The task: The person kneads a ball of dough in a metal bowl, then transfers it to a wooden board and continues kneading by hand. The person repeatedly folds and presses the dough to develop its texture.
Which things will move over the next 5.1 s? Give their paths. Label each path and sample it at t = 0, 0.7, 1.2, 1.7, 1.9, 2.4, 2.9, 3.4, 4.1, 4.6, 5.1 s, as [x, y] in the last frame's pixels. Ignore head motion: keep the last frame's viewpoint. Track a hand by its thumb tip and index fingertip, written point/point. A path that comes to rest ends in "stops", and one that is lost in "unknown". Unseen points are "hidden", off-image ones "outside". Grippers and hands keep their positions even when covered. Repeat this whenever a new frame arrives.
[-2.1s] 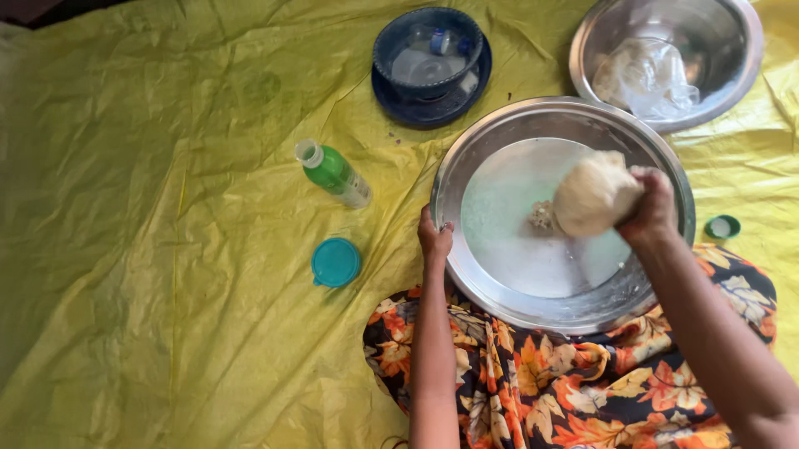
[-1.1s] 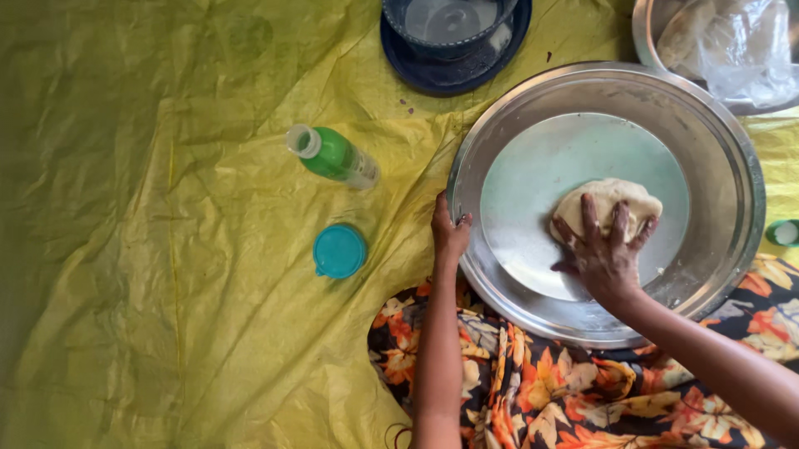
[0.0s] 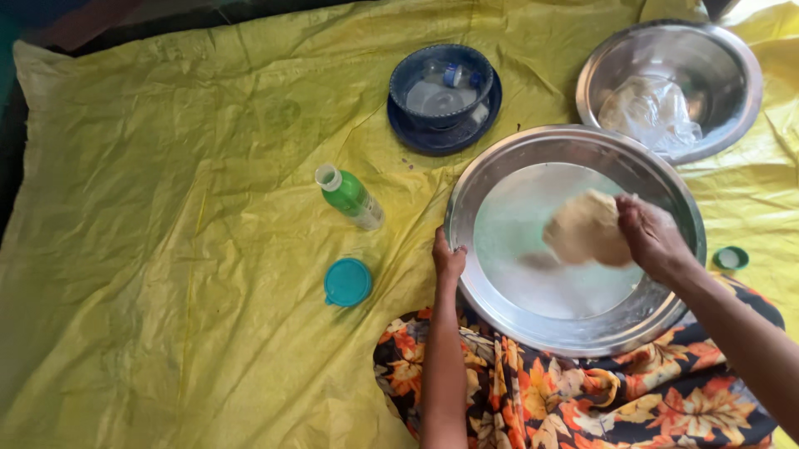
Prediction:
ball of dough: [592, 229] [569, 243] [563, 217] [634, 178] [565, 226] [566, 231] [562, 242] [629, 226] [538, 187] [549, 249] [548, 248]
wide flat-bottomed steel basin: [573, 241] [572, 237] [566, 215] [567, 236] [565, 236] [573, 242] [570, 222] [571, 238] [568, 240] [566, 241] [561, 241]
left hand: [464, 248]/[446, 227] [464, 247]/[446, 224] [465, 248]/[444, 226] [463, 251]/[443, 227] [460, 253]/[441, 231] [465, 261]/[446, 237] [464, 254]/[444, 230] [462, 255]/[443, 235] [456, 233]/[439, 238] [451, 236]/[441, 246] [566, 284]/[528, 213]
right hand: [618, 206]/[628, 216] [549, 294]/[545, 264] [519, 234]/[518, 220] [673, 153]/[688, 135] [563, 238]/[594, 202] [566, 258]/[568, 171] [536, 260]/[523, 235] [639, 221]/[650, 203] [562, 212]/[565, 168] [541, 316]/[540, 288] [560, 263]/[552, 218]

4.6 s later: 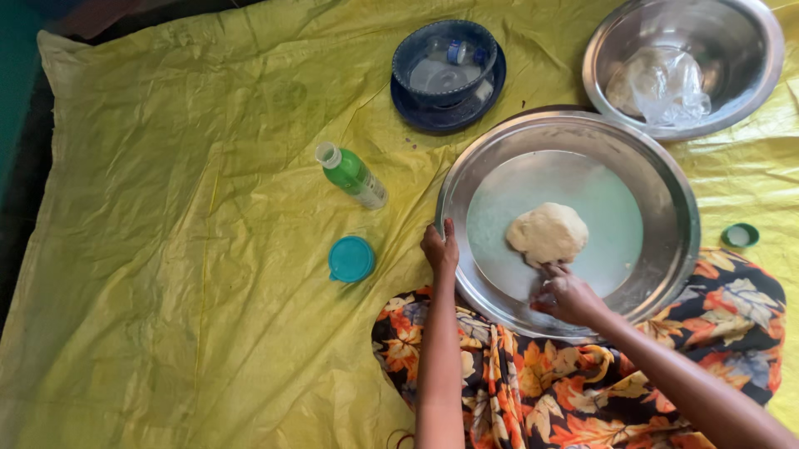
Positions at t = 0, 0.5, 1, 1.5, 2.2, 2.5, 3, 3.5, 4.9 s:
ball of dough: [547, 233] [547, 232] [544, 230] [543, 254] [539, 256] [549, 250] [581, 192] [523, 218] [547, 305]
wide flat-bottomed steel basin: [566, 226] [559, 225] [559, 225] [559, 225] [554, 232] [568, 226] [574, 226] [583, 234] [566, 233]
left hand: [451, 217]/[440, 227] [563, 269]/[528, 196] [555, 249]/[530, 205] [561, 271]/[535, 212] [437, 214]/[405, 217] [469, 225]/[446, 223] [473, 236]/[455, 226] [468, 220]/[460, 222] [460, 224]/[448, 227]
right hand: [534, 299]/[535, 272] [557, 247]/[552, 201] [554, 236]/[547, 216] [558, 282]/[539, 221] [540, 269]/[554, 270] [537, 293]/[504, 242] [550, 188]/[566, 167] [499, 218]/[493, 195] [536, 314]/[538, 286]

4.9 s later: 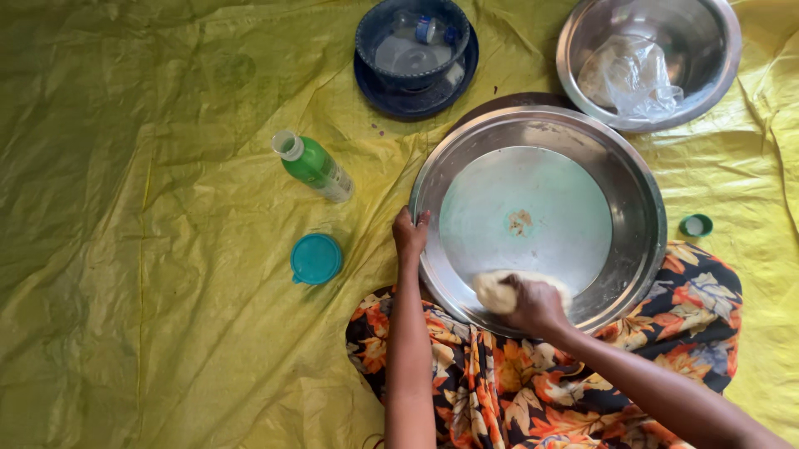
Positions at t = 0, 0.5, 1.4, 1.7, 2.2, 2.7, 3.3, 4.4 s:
ball of dough: [518, 293] [544, 224] [520, 197] [531, 205] [566, 257] [660, 79] [526, 212] [548, 274]
wide flat-bottomed steel basin: [536, 221] [545, 218] [542, 205] [546, 210] [542, 208] [530, 203] [537, 213] [537, 210]
left hand: [430, 212]/[417, 215] [433, 215]/[420, 213] [434, 227]/[411, 199] [435, 225]/[414, 197] [436, 220]/[411, 195] [427, 218]/[399, 196] [432, 222]/[406, 196] [432, 219]/[407, 196]
right hand: [508, 303]/[510, 275] [575, 265]/[565, 239] [518, 189]/[520, 181] [522, 202]/[516, 185] [554, 260]/[553, 236] [544, 175]/[606, 138] [532, 233]/[489, 207] [538, 280]/[543, 244]

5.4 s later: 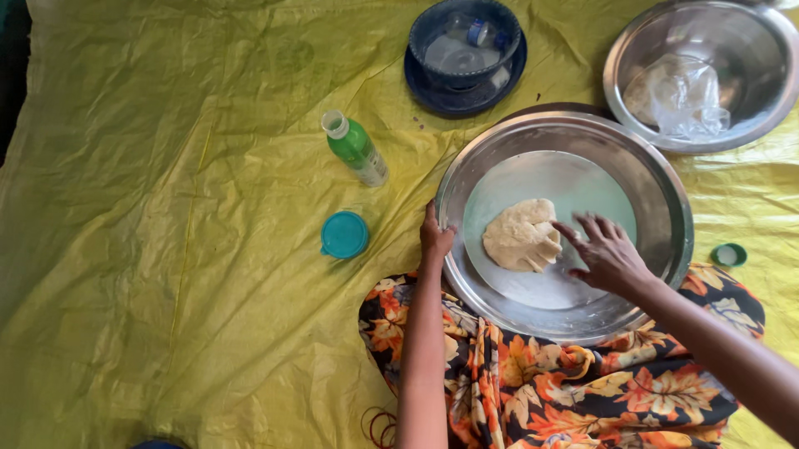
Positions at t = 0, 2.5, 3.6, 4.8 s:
ball of dough: [522, 234] hidden [542, 207] [550, 209]
wide flat-bottomed steel basin: [562, 228] [182, 196] [239, 276] [242, 275]
left hand: [454, 227]/[432, 199] [175, 351]/[153, 353] [274, 325]/[271, 328] [557, 242]/[568, 180]

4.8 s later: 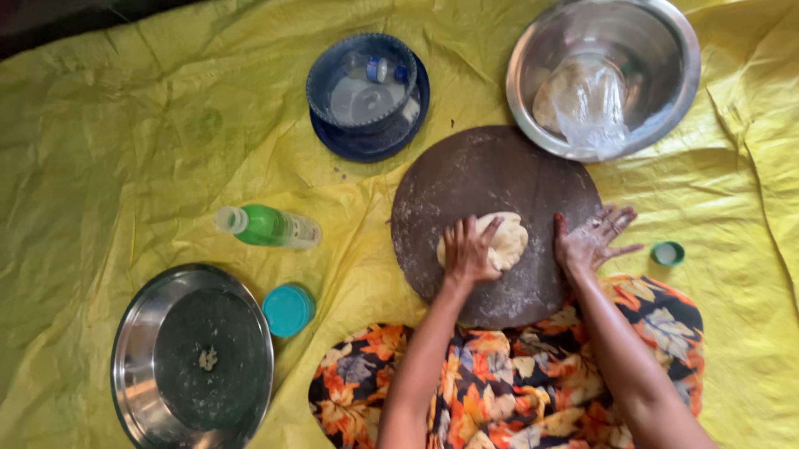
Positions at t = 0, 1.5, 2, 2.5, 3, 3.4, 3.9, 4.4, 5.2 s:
ball of dough: [487, 242] [363, 283] [362, 294] [372, 294] [378, 282] [433, 264] [461, 237] [461, 231] [522, 249]
left hand: [501, 274]/[498, 210] [380, 289]/[344, 273] [378, 289]/[343, 274] [383, 285]/[351, 273] [392, 280]/[360, 264] [448, 269]/[399, 241] [430, 239]/[425, 232] [435, 275]/[419, 266] [415, 282]/[400, 270]
right hand: [561, 213]/[616, 204] [519, 274]/[548, 231] [394, 296]/[388, 266] [430, 220]/[433, 182] [539, 245]/[549, 207] [524, 269]/[523, 236] [445, 237]/[459, 178] [429, 229]/[435, 199] [525, 229]/[546, 211]

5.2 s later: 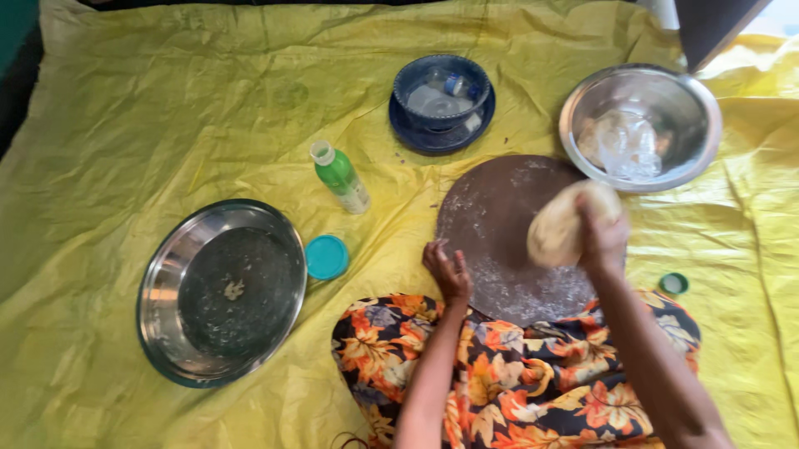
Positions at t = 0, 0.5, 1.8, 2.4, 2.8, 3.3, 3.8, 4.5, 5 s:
ball of dough: [572, 223] [728, 118] [517, 201] [522, 252] [709, 74] [513, 235] [512, 247] [511, 239] [536, 264]
left hand: [459, 251]/[444, 242] [449, 255]/[433, 249] [495, 259]/[475, 244] [487, 250]/[464, 237] [418, 259]/[401, 250] [434, 256]/[417, 248] [525, 284]/[496, 218] [503, 247]/[495, 224] [547, 298]/[524, 252]
right hand: [582, 201]/[597, 197] [562, 187]/[575, 169] [509, 186]/[506, 176] [518, 257]/[523, 239] [718, 64]/[744, 20] [495, 293]/[503, 259] [519, 257]/[515, 215] [515, 242]/[519, 221] [544, 271]/[546, 240]

